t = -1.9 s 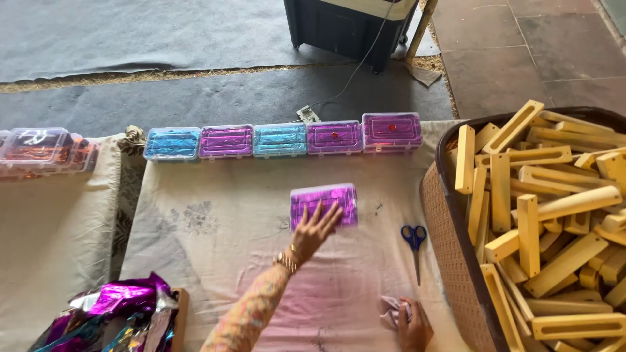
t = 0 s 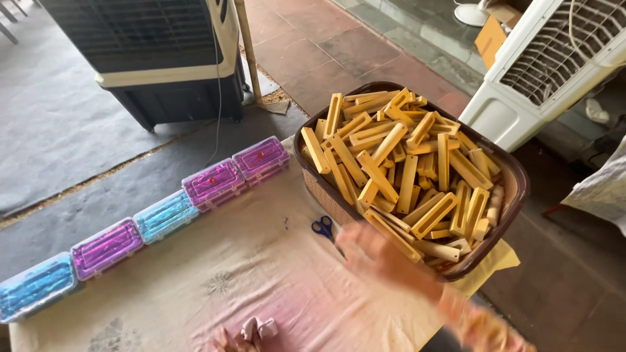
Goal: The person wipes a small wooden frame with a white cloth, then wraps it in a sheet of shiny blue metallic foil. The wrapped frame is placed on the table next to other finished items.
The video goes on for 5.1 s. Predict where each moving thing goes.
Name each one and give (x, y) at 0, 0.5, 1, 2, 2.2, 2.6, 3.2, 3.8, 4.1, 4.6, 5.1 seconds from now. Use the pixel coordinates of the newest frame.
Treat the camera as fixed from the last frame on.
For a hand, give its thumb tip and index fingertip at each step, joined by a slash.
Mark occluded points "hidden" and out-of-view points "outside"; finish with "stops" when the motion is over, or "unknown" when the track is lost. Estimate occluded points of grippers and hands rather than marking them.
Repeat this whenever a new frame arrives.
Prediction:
white cloth: hidden hidden (264, 325) (252, 318) (251, 320) (242, 334) outside (312, 321) (316, 318) (277, 332) (289, 326)
small slotted wooden frame: hidden hidden hidden (390, 191) (397, 191) (308, 298) (268, 315) (278, 306) (299, 323) (292, 324) (293, 323)
small slotted wooden frame: hidden hidden hidden hidden hidden (306, 309) (258, 324) stops
right hand: (346, 257)/(336, 242) (311, 152)/(312, 138) (373, 158)/(377, 145) (381, 187)/(401, 159) (386, 183)/(405, 152) (307, 304)/(289, 292) (268, 349)/(254, 342) (313, 334)/(319, 322) (321, 326)/(322, 317) outside/(267, 341) (295, 334)/(283, 326)

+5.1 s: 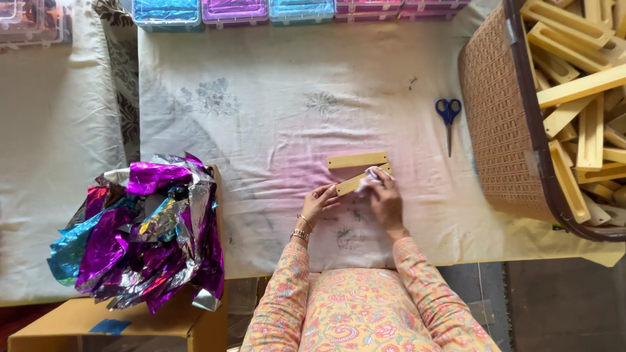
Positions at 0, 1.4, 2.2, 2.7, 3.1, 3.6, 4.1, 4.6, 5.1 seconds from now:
white cloth: (369, 181) (365, 180) (342, 196) (348, 190) (383, 172) (364, 174) (354, 176) (345, 186) (341, 185)
right hand: (369, 190)/(364, 177) (373, 188)/(362, 175) (355, 206)/(341, 191) (365, 198)/(351, 184) (383, 178)/(386, 164) (365, 182)/(361, 173) (366, 189)/(356, 176) (358, 195)/(349, 186) (352, 197)/(348, 183)

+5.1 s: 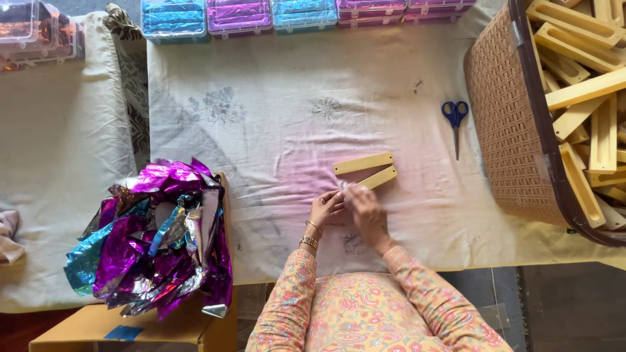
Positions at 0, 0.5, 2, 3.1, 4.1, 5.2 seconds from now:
white cloth: (346, 189) (341, 193) (349, 194) (380, 172) (359, 183) (380, 175)
left hand: (339, 193)/(342, 191) (337, 194)/(340, 192) (341, 193)/(343, 191) (354, 199)/(348, 188) stops
right hand: (357, 201)/(353, 187) (355, 202)/(350, 188) (354, 208)/(349, 194) (381, 180)/(382, 170) (363, 192)/(363, 172) (377, 182)/(374, 172)

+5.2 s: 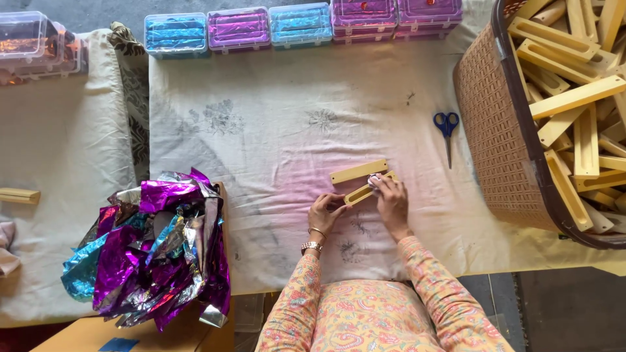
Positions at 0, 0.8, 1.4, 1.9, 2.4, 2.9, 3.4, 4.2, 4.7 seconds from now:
white cloth: (375, 182) (349, 190) (378, 176) (378, 176) (378, 176) (375, 175) (364, 186) (381, 178) (354, 190)
right hand: (372, 189)/(368, 180) (355, 199)/(349, 189) (381, 182)/(377, 173) (376, 185)/(375, 175) (379, 185)/(376, 174) (380, 186)/(381, 171) (374, 193)/(368, 182) (379, 188)/(376, 176) (360, 205)/(354, 194)

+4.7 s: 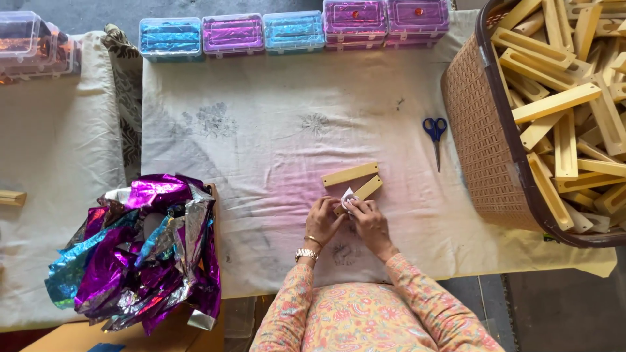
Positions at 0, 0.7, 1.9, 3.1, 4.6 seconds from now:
white cloth: (348, 198) (373, 180) (380, 177) (340, 205) (370, 180)
left hand: (344, 215)/(337, 202) (346, 218)/(338, 205) (332, 205)/(330, 196) (341, 215)/(331, 204) (346, 210)/(334, 199)
right hand: (354, 213)/(349, 202) (371, 192)/(369, 183) (382, 187)/(382, 172) (348, 214)/(348, 201) (374, 192)/(370, 182)

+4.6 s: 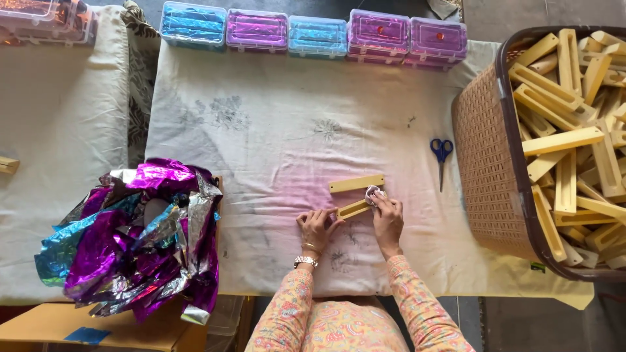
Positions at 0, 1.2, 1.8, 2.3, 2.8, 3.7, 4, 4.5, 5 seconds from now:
white cloth: (373, 194) (342, 206) (353, 203) (363, 200) (362, 201) (339, 207) (378, 199) (373, 190) (356, 194)
right hand: (374, 206)/(372, 196) (351, 219)/(347, 209) (357, 220)/(351, 208) (367, 212)/(363, 201) (366, 213)/(362, 202) (345, 226)/(342, 213) (381, 211)/(375, 198) (369, 212)/(367, 200) (364, 219)/(359, 208)

